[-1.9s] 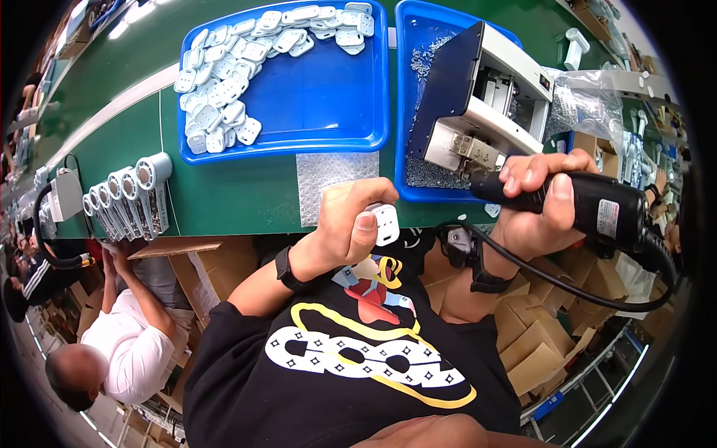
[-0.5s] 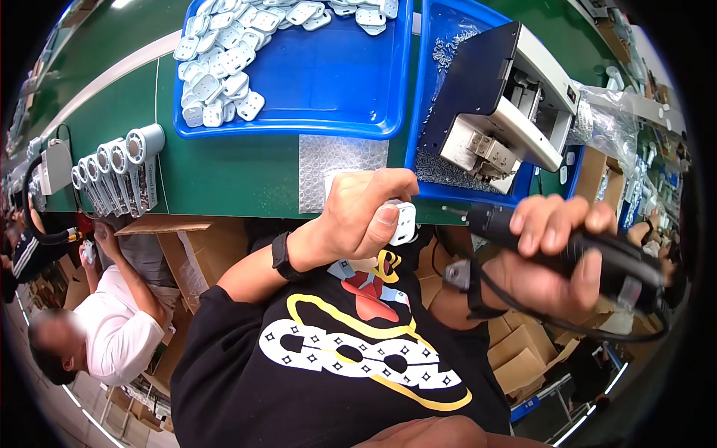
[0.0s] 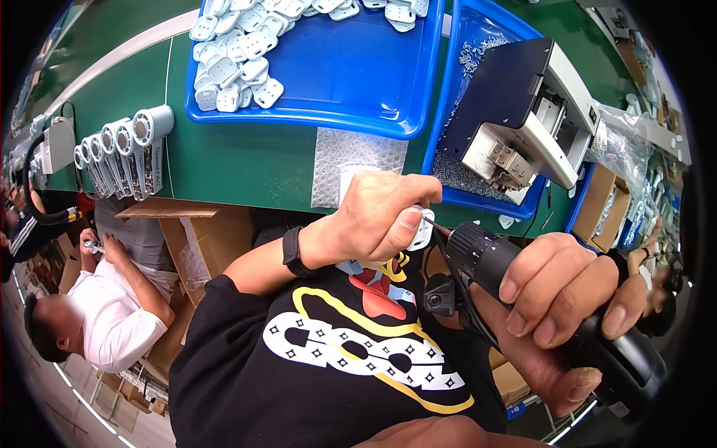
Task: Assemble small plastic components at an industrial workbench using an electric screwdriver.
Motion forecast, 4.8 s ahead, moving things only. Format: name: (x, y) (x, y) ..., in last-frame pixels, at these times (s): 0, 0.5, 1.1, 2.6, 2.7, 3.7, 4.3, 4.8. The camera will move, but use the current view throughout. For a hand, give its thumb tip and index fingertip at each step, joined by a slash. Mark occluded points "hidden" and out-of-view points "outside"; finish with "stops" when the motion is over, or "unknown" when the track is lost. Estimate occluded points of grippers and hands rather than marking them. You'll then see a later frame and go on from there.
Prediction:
black electric screwdriver: (555, 314) (563, 316) (308, 3) (449, 201) (465, 205) (533, 349) (589, 259) (529, 344)
pale blue handheld fan body: (379, 199) (366, 203) outside (574, 30) stops
pale blue handheld fan body: (151, 146) (151, 146) (151, 146) (370, 189) (372, 189) (387, 198) (390, 192) (391, 194)
small pale blue end cap: hidden hidden hidden (392, 230) (393, 233) (425, 236) (427, 228) (429, 232)
left hand: (423, 210)/(434, 194) (428, 215)/(433, 200) outside (411, 259)/(414, 206) (413, 260)/(416, 208) (437, 288)/(430, 212) (435, 289)/(432, 210) (440, 288)/(434, 208)
right hand: (569, 415)/(617, 318) (585, 393)/(618, 293) (319, 13)/outside (392, 220)/(439, 171) (412, 225)/(461, 180) (510, 426)/(574, 374) (602, 245)/(616, 220) (516, 426)/(568, 377)

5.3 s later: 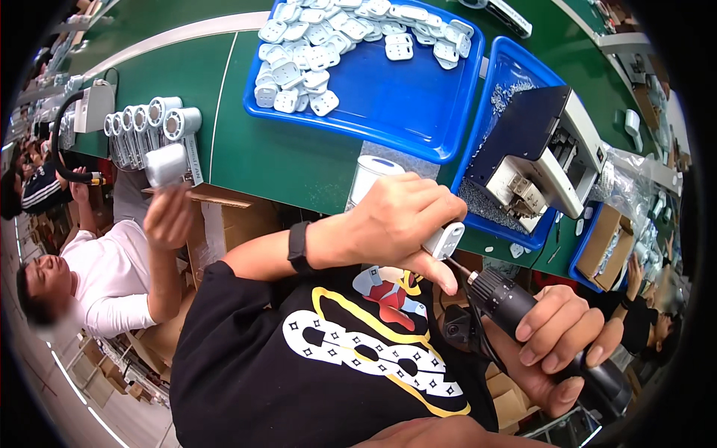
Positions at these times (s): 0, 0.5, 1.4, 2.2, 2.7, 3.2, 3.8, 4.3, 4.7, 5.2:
black electric screwdriver: (547, 339) (410, 27) (480, 220) (591, 265) (556, 313) (545, 330) (590, 257) (561, 307) (569, 285) (518, 158)
pale blue handheld fan body: (398, 199) outside (608, 100) stops
pale blue handheld fan body: (185, 137) (185, 137) (316, 200) (408, 218) (410, 216) (406, 216) (406, 220) (404, 219) (404, 220) outside
small pale blue end cap: hidden hidden (397, 237) (435, 240) (443, 244) (444, 245) (446, 246) (446, 246) (447, 248) hidden
left hand: (459, 278)/(451, 207) outside (322, 226)/(333, 163) (441, 223)/(445, 225) (450, 227)/(448, 232) (450, 227)/(446, 233) (454, 228)/(449, 235) (454, 227)/(448, 233) (461, 227)/(449, 234) outside
right hand: (561, 392)/(598, 345) (406, 48)/(428, 30) (404, 231)/(441, 188) (597, 255)/(606, 239) (568, 379)/(604, 314) (561, 377)/(595, 332) (606, 251)/(619, 234) (585, 379)/(618, 316) (598, 333)/(612, 275) (479, 134)/(501, 114)

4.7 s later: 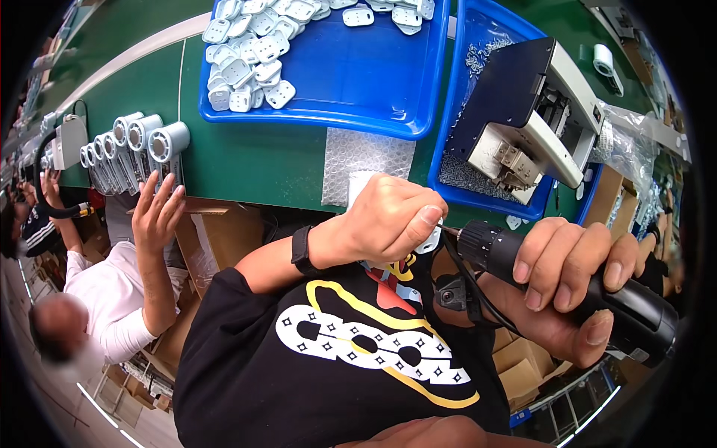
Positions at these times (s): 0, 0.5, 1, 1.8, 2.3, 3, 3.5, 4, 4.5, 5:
black electric screwdriver: (566, 286) (496, 134) (354, 5) (439, 220) (590, 290) (571, 294) (570, 309) (575, 309) (580, 276) (441, 48)
pale blue handheld fan body: (387, 205) outside outside stops
pale blue handheld fan body: (169, 155) (169, 155) (169, 155) (334, 213) (393, 200) (399, 207) (395, 204) (394, 205) (400, 201) outside
small pale blue end cap: hidden hidden hidden (382, 248) (424, 216) (436, 224) (436, 220) (436, 222) (440, 220) outside
left hand: (443, 213)/(432, 220) outside (177, 43)/(153, 53) (362, 279)/(361, 210) (435, 252)/(434, 201) (441, 257)/(437, 201) (440, 257)/(435, 203) (439, 257)/(436, 203) (443, 254)/(437, 200) outside
right hand: (597, 346)/(617, 274) (443, 110)/(471, 82) (375, 15)/outside (370, 262)/(413, 172) (595, 251)/(620, 244) (587, 346)/(624, 297) (593, 324)/(625, 300) (606, 350)/(632, 305) (603, 309)/(627, 264) (372, 64)/(402, 25)

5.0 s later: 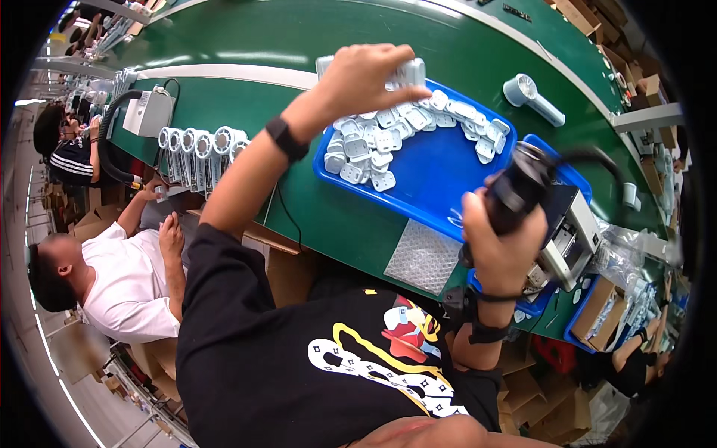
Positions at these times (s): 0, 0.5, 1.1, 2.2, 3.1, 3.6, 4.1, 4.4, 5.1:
black electric screwdriver: (511, 199) (420, 107) (442, 208) (571, 335) (532, 365) (557, 359) (550, 341) (554, 352) (513, 264)
pale blue handheld fan body: (367, 74) (387, 37) stops
pale blue handheld fan body: (239, 155) (239, 155) (304, 235) (442, 278) (445, 278) (451, 278) (447, 278) (445, 283) (399, 47)
small pale blue end cap: hidden hidden (400, 219) (456, 300) (462, 303) (467, 300) (464, 304) (471, 313) hidden
left hand: (421, 104)/(404, 71) (322, 132)/(292, 87) (305, 232)/(305, 190) (461, 287)/(472, 279) (468, 289)/(480, 275) (475, 285)/(486, 273) (475, 286)/(487, 274) (487, 295)/(493, 284) (442, 71)/(441, 49)
right hand: (473, 199)/(493, 177) (428, 119)/(436, 103) (402, 215)/(422, 176) (572, 325)/(587, 314) (547, 383)/(573, 367) (572, 368)/(590, 349) (562, 365)/(582, 333) (574, 365)/(590, 346) (483, 254)/(506, 242)

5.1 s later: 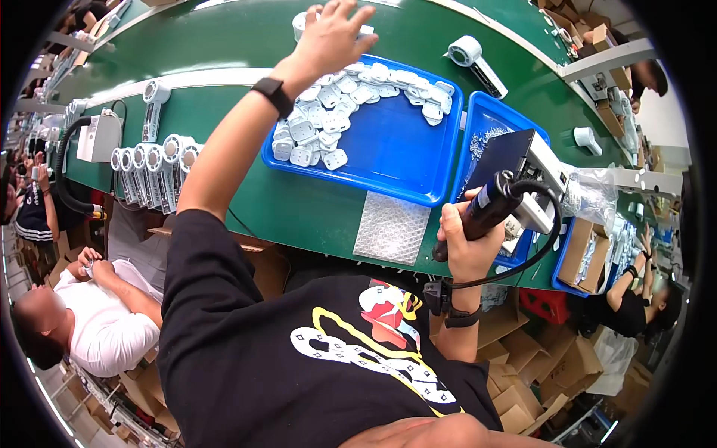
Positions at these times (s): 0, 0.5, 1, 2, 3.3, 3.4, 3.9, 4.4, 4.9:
black electric screwdriver: (482, 213) (473, 208) (456, 169) (490, 250) (546, 297) (545, 292) (531, 307) (548, 294) (552, 269)
pale blue handheld fan body: (330, 27) (537, 103) stops
pale blue handheld fan body: (190, 166) (190, 166) (190, 166) (294, 243) (401, 255) (401, 255) (398, 258) (397, 258) (395, 266)
small pale blue end cap: hidden hidden hidden (435, 221) (449, 265) (449, 265) (448, 267) stops
pile of pale blue end caps: (330, 103) (348, 114) (362, 133) stops
left hand: (376, 43)/(372, 22) (398, 156)/(394, 114) (288, 181)/(274, 158) (308, 250)/(301, 225) (449, 246)/(442, 256) (450, 246)/(442, 257) (454, 250)/(441, 258) stops
right hand: (447, 209)/(469, 192) (438, 201)/(457, 182) (429, 187)/(452, 170) (435, 230)/(470, 210) (563, 337)/(584, 293) (563, 333)/(583, 287) (549, 340)/(575, 304) (564, 293)/(586, 265) (559, 298)/(578, 260)

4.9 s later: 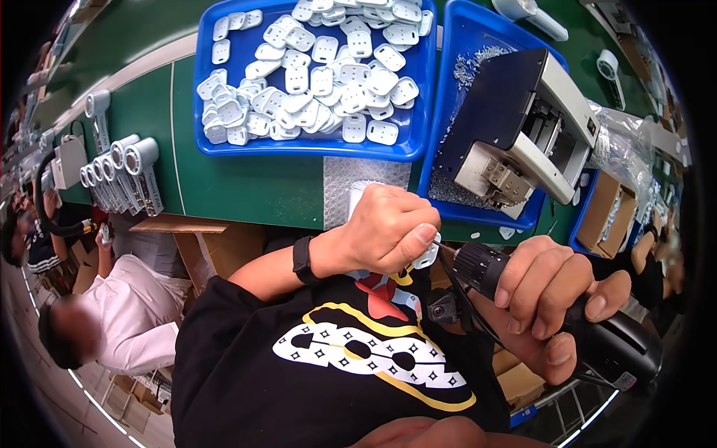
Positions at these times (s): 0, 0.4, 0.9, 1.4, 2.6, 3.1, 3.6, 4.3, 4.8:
black electric screwdriver: (555, 311) (554, 311) (349, 63) (389, 63) (571, 325) (540, 347) (570, 315) (544, 317) (549, 321)
pale blue handheld fan body: (383, 218) (347, 189) outside outside outside hidden hidden hidden hidden
pale blue handheld fan body: (143, 172) (143, 172) (143, 172) (157, 166) (383, 231) (380, 222) (387, 222) (389, 220) (389, 214)
small pale blue end cap: (427, 251) (388, 246) hidden hidden hidden hidden hidden hidden hidden
small pale blue end cap: hidden hidden hidden hidden (407, 238) (411, 236) (418, 239) (422, 242) (424, 242)
left hand: (435, 229)/(418, 231) (397, 218)/(374, 219) outside (184, 184)/(155, 186) (409, 262)/(421, 218) (412, 269)/(422, 216) (414, 277)/(425, 219) (420, 278)/(428, 220) (424, 273)/(431, 221)
right hand: (550, 363)/(597, 312) (539, 325)/(583, 273) (357, 85)/(380, 60) (367, 96)/(381, 43) (562, 289)/(594, 269) (566, 386)/(619, 339) (585, 290)/(625, 270) (561, 384)/(609, 318) (570, 387)/(618, 322)

